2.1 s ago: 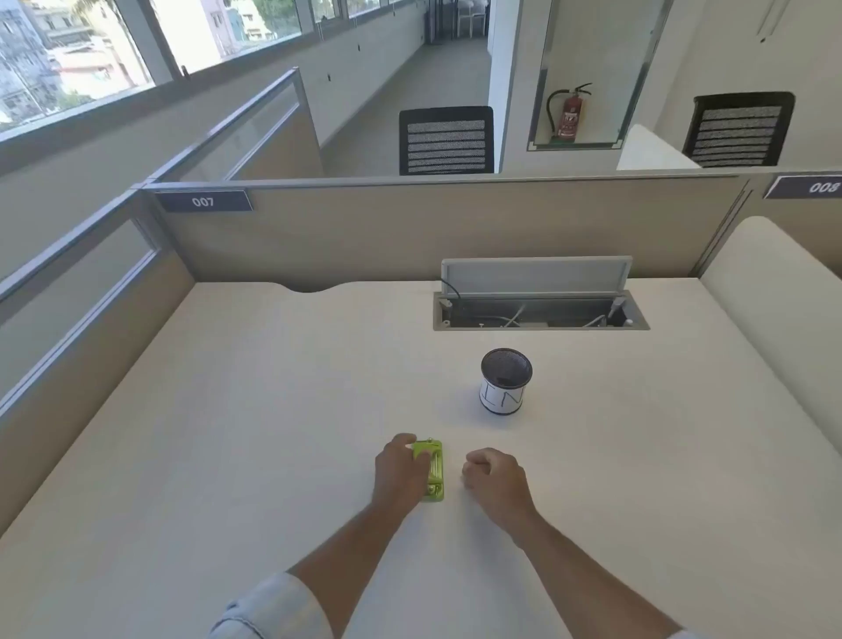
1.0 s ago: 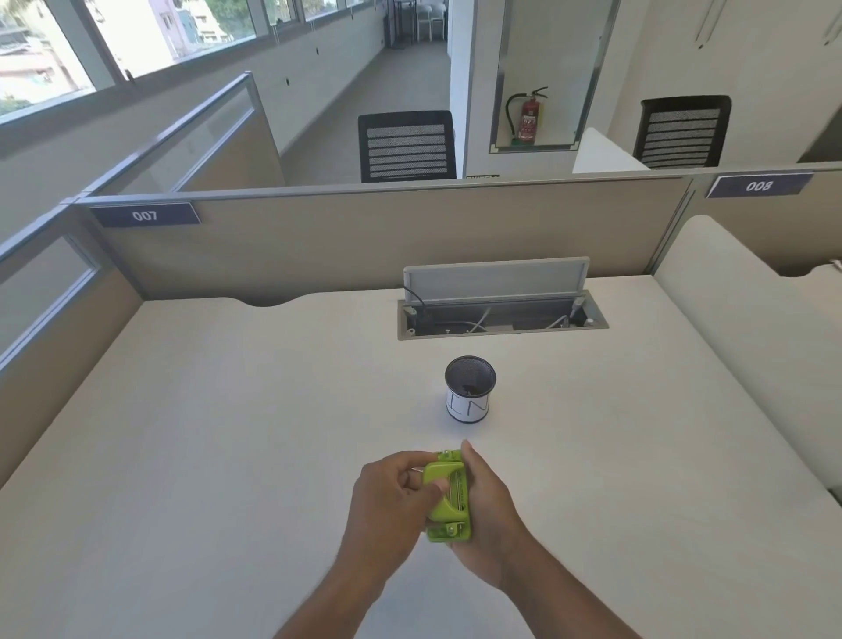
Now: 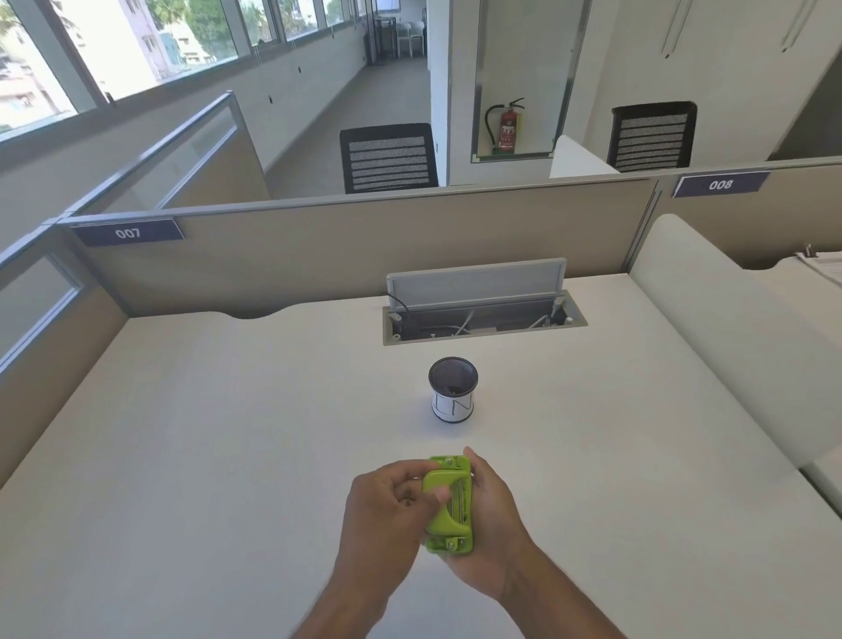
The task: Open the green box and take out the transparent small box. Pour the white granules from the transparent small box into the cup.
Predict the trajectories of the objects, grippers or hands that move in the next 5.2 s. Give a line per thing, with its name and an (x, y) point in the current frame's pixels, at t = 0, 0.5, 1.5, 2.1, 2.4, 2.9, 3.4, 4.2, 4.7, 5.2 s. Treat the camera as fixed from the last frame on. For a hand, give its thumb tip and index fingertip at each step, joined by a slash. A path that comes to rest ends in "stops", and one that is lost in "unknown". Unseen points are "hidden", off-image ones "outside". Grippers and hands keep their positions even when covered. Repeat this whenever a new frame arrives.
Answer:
green box-shaped hole punch: (450, 505) (447, 491) (393, 466) (367, 461) (358, 461) stops
small transparent plastic box: hidden hidden (454, 487) (460, 478) (461, 474) (462, 474) (460, 462) (452, 377) (454, 350) (456, 355)
left hand: (443, 491)/(445, 470) (430, 477)/(436, 461) (398, 440)/(404, 444) (359, 449)/(361, 458) (350, 450)/(345, 462) (364, 450)/(349, 461) (413, 415)/(419, 428) (434, 353)/(435, 363) (440, 327)/(445, 333) (451, 328)/(451, 336)
right hand: (466, 452)/(430, 474) (470, 449)/(427, 461) (468, 433)/(415, 456) (472, 428)/(425, 448) (472, 425)/(426, 445) (472, 424)/(429, 443) (460, 424)/(436, 442) (470, 358)/(459, 368) (470, 350)/(463, 349) (470, 354)/(465, 353)

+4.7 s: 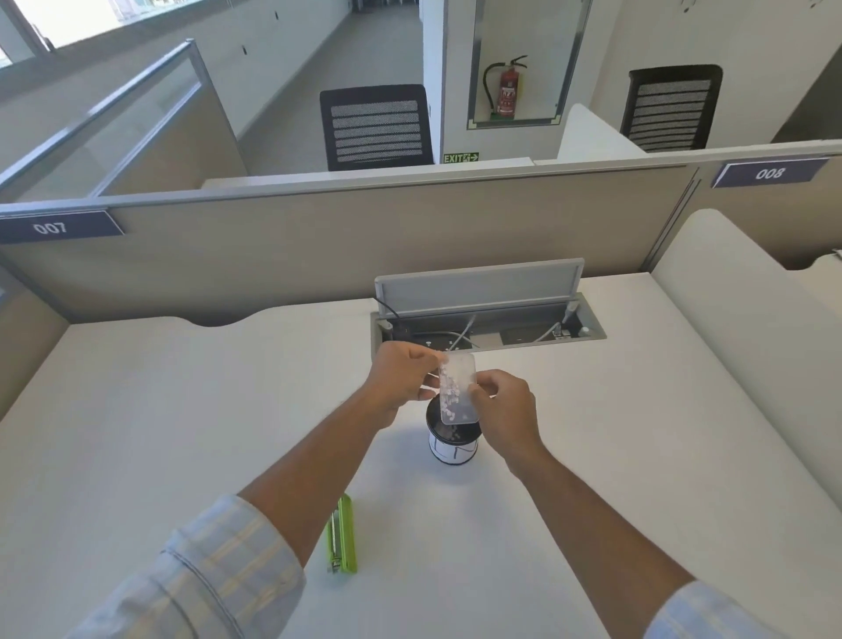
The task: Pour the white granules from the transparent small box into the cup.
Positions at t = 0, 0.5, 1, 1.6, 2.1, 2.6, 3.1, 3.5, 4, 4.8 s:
left hand: (440, 358)/(447, 366) (454, 359)/(454, 368) (450, 371)/(454, 375) (450, 374)/(454, 375) (448, 384)/(453, 385) (446, 381)/(450, 380) (455, 388)/(455, 385) (453, 384)/(457, 380) (442, 371)/(447, 365) (429, 373)/(438, 372)
right hand: (477, 387)/(469, 384) (477, 390)/(471, 388) (476, 390)/(474, 385) (475, 420)/(472, 393) (473, 424)/(469, 395) (466, 426)/(452, 405) (473, 444)/(467, 434) (470, 433)/(479, 447) (461, 424)/(468, 416) (477, 370)/(436, 387)

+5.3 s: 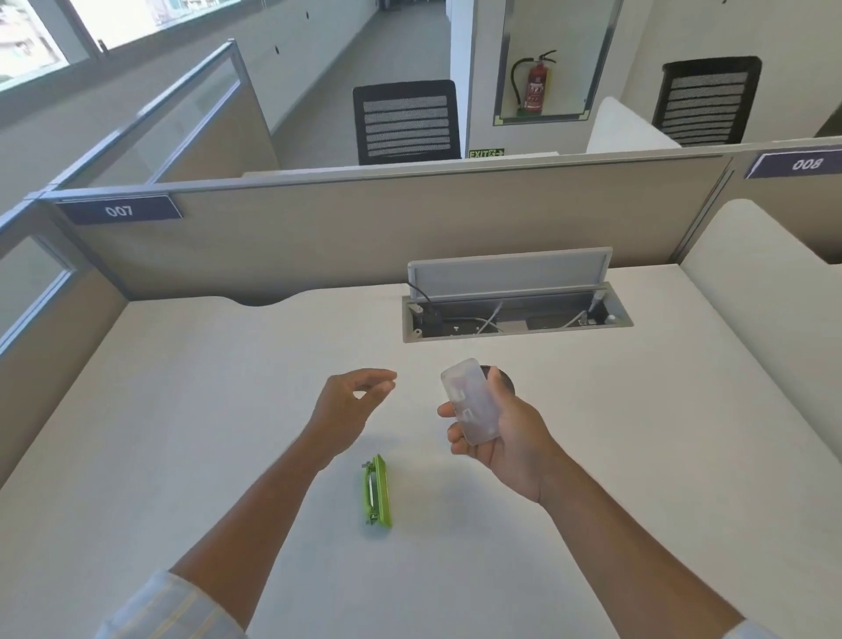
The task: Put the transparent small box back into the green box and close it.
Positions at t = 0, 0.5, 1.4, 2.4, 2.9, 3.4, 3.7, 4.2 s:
green box-shaped hole punch: (376, 491) (376, 494) (440, 463) (478, 498) (461, 496) (441, 482) (437, 489) (427, 506)
small transparent plastic box: (471, 402) (461, 431) (474, 467) hidden hidden hidden hidden hidden
left hand: (388, 382)/(396, 375) (384, 546)/(373, 458) (454, 514)/(433, 424) (466, 502)/(443, 440) (433, 470)/(451, 473) (423, 477)/(431, 457) (427, 499)/(427, 466) (425, 515)/(425, 480)
right hand: (488, 371)/(446, 390) (474, 401)/(433, 418) (477, 439)/(435, 437) (499, 471)/(453, 475) (486, 482)/(441, 502) (475, 508)/(454, 510) (476, 511)/(469, 510) (413, 524)/(445, 514)

